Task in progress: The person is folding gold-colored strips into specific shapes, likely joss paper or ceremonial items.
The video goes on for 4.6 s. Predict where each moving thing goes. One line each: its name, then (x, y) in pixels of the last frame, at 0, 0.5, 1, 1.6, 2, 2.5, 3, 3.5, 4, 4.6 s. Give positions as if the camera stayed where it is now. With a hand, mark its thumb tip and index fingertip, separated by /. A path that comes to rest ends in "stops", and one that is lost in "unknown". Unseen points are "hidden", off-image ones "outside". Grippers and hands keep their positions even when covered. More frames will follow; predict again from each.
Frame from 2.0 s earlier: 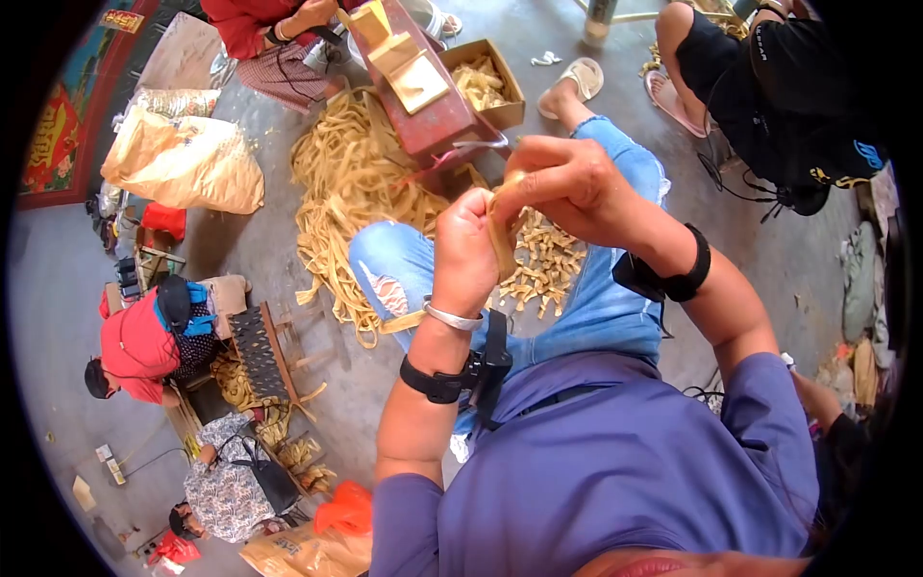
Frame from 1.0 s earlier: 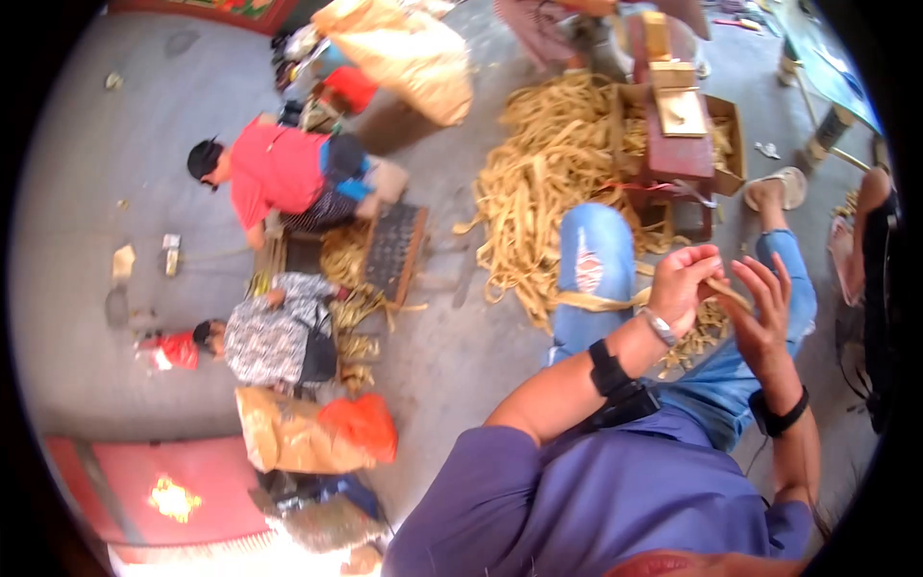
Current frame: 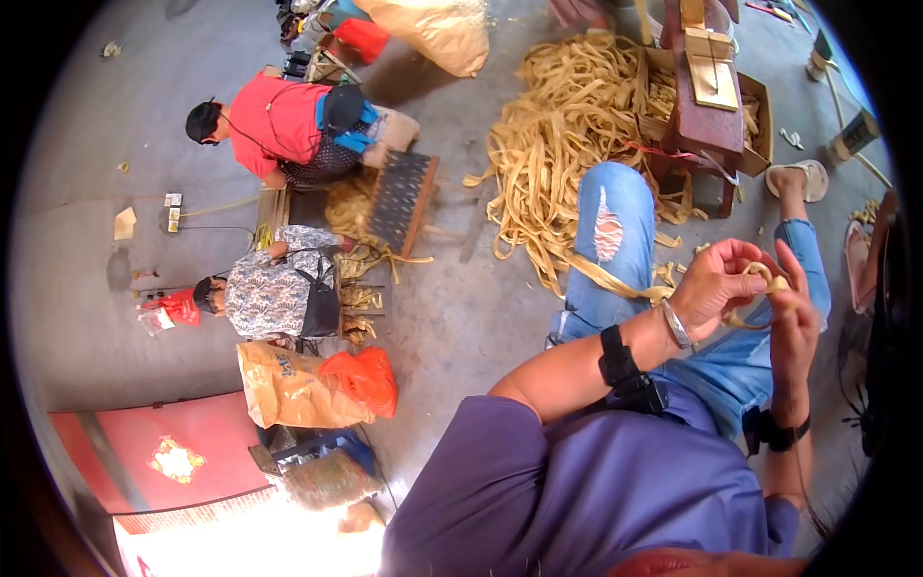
long golden strip: (767, 283) (768, 287) (759, 290) (730, 261) (743, 292) (776, 196) (744, 147) (733, 160) (777, 138) (814, 161)
left hand: (760, 276)/(755, 252) (759, 293)/(761, 261) (750, 275)/(759, 267) (746, 267)/(745, 264) (717, 244)/(713, 229) (755, 191)/(759, 181) (720, 91)/(717, 90) (701, 68)/(699, 69) (760, 195)/(760, 205) (804, 135)/(813, 127)
right hand: (771, 306)/(764, 298) (761, 286)/(773, 267) (760, 282)/(761, 263) (740, 286)/(744, 285) (754, 317)/(752, 319) (781, 202)/(780, 190) (746, 91)/(745, 85) (731, 73)/(734, 71) (788, 113)/(780, 106) (829, 150)/(817, 135)

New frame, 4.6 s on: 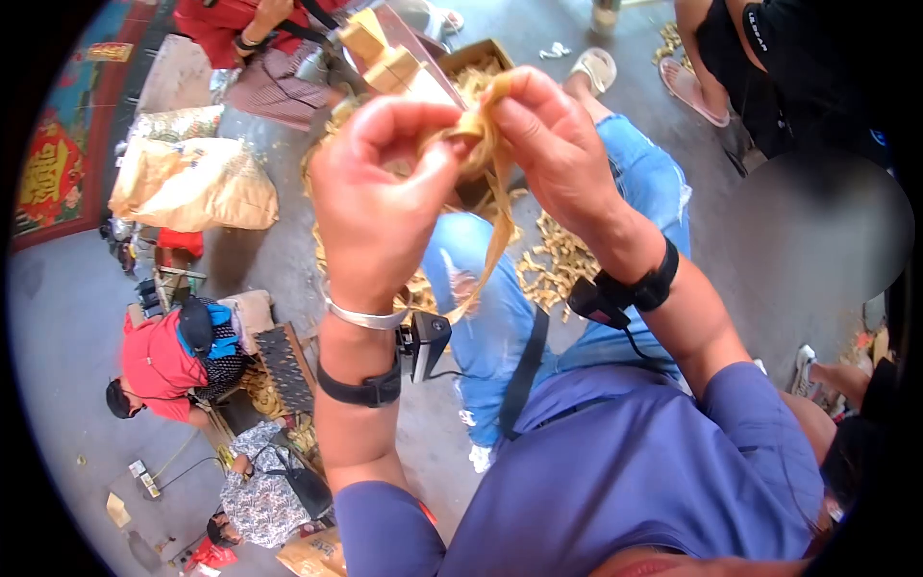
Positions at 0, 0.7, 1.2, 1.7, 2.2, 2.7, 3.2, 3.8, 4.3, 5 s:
long golden strip: (487, 144) (499, 176) (475, 197) (489, 226) (470, 145) (465, 134) (501, 126) (561, 255) (550, 241) (522, 234)
left hand: (448, 138)/(453, 113) (493, 192)/(484, 163) (393, 172)/(398, 172) (466, 198)/(457, 179) (400, 101)/(405, 121) (384, 103)/(400, 117) (450, 149)/(491, 156) (521, 201)/(533, 205) (530, 247)/(528, 244) (503, 243)/(495, 229)
right hand: (500, 105)/(480, 102) (510, 169)/(504, 171) (508, 206)/(499, 190) (466, 181)/(467, 168) (427, 87)/(426, 82) (434, 66)/(438, 65) (485, 100)/(473, 101) (581, 262)/(575, 246) (548, 205)/(537, 179) (545, 248)/(524, 235)

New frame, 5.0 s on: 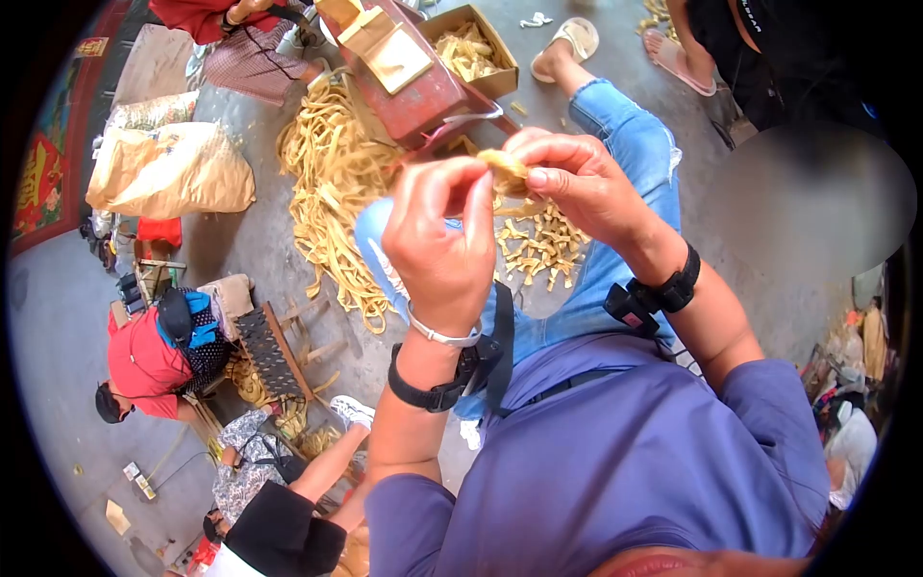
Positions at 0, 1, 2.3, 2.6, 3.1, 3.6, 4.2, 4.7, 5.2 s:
long golden strip: (505, 170) (445, 140) (419, 85) (386, 83) (381, 49) (423, 23) (525, 114) (513, 147) (512, 158)
left hand: (484, 180)/(474, 164) (457, 145)/(445, 132) (407, 99)/(406, 89) (398, 75)/(400, 72) (368, 55)/(373, 59) (387, 80)/(423, 88) (519, 134)/(512, 122) (493, 144)/(493, 133) (496, 150)/(488, 135)
right hand: (531, 185)/(507, 173) (472, 132)/(478, 127) (413, 94)/(409, 85) (408, 80)/(406, 72) (392, 35)/(391, 34) (416, 7)/(412, 6) (531, 65)/(519, 57) (515, 131)/(519, 146) (524, 160)/(516, 166)

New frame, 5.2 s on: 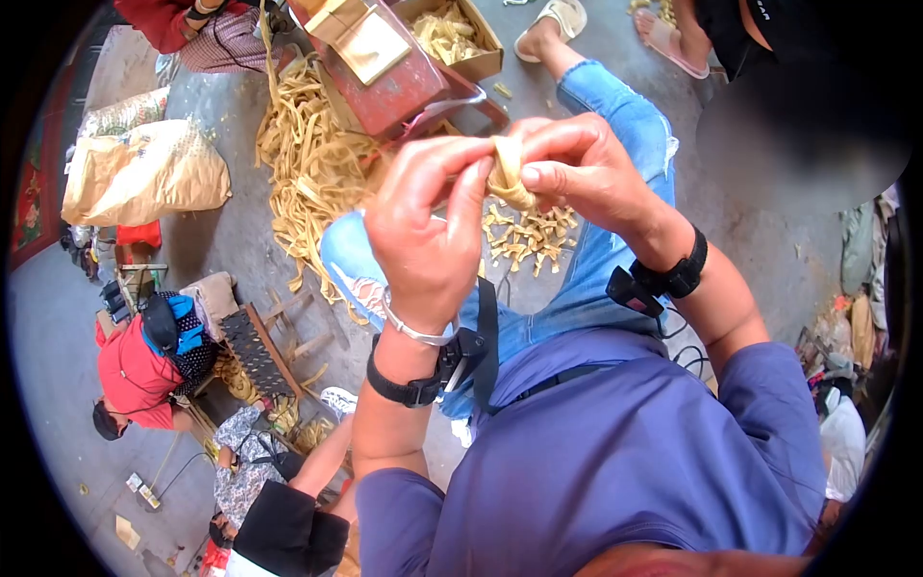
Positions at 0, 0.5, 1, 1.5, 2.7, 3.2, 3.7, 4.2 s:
long golden strip: (508, 173) (505, 187) (481, 184) (468, 172) (450, 155) (402, 106) (355, 33) (419, 38)
left hand: (489, 164)/(479, 147) (510, 207)/(500, 171) (477, 192)/(455, 202) (346, 184)/(343, 158) (433, 175)/(423, 161) (391, 121)/(386, 120) (340, 44)/(345, 53) (439, 104)/(461, 114)
right hand: (521, 175)/(511, 179) (513, 181)/(521, 169) (505, 204)/(494, 180) (523, 179)/(512, 175) (464, 155)/(478, 162) (421, 101)/(421, 91) (366, 21)/(370, 16) (412, 23)/(407, 21)

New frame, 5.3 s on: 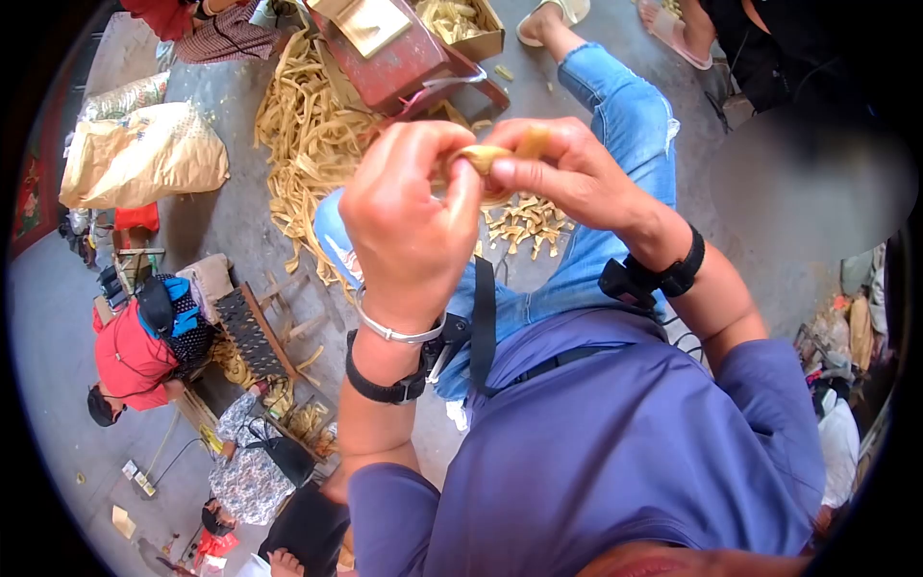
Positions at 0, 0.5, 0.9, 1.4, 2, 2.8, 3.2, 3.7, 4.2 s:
long golden strip: (493, 157) (495, 147) (487, 174) (511, 200) (505, 192) (473, 207) (478, 165) (375, 38) (434, 16)
left hand: (465, 157)/(462, 145) (470, 163)/(460, 154) (473, 192)/(469, 178) (497, 210)/(476, 201) (513, 213)/(497, 187) (496, 212)/(470, 178) (467, 184)/(458, 152) (351, 46)/(362, 61) (332, 19)/(353, 28)
right hand: (494, 169)/(478, 174) (527, 131)/(502, 116) (489, 157)/(483, 150) (524, 217)/(523, 202) (522, 200)/(512, 146) (505, 201)/(498, 186) (512, 159)/(510, 143) (402, 30)/(388, 21) outside

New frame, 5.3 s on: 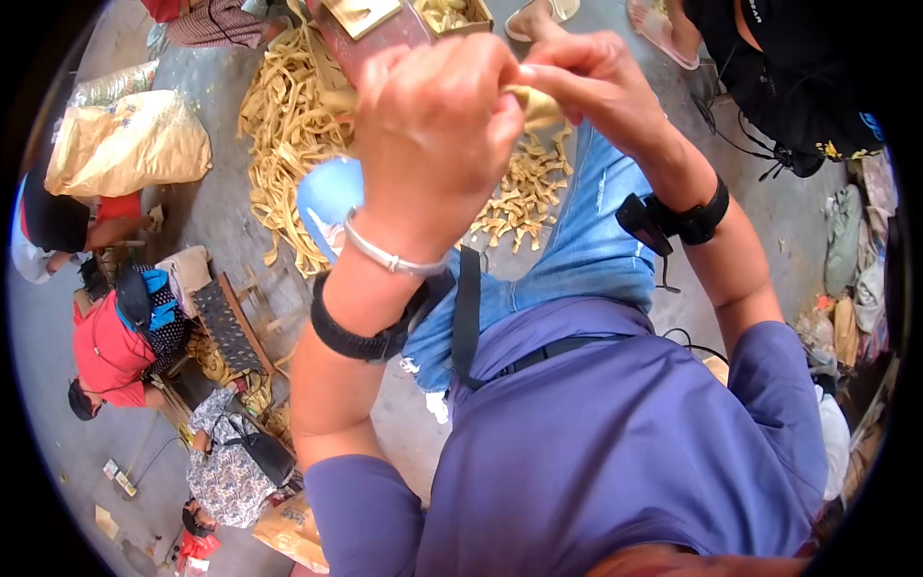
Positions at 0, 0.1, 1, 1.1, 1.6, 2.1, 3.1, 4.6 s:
long golden strip: (535, 105) (511, 88) (472, 113) (461, 110) (431, 66) outside (566, 66) (480, 103)
left hand: (502, 88)/(511, 74) (496, 83)/(494, 69) (415, 96)/(414, 104) (383, 105)/(388, 107) (414, 83)/(413, 90) outside/(336, 8) (553, 87)/(545, 80) (423, 99)/(411, 92)
right hand: (518, 86)/(513, 86) (526, 104)/(508, 102) (526, 125)/(516, 115) (528, 115)/(523, 108) (458, 58)/(460, 50) outside (575, 27)/(553, 11) (528, 113)/(514, 96)

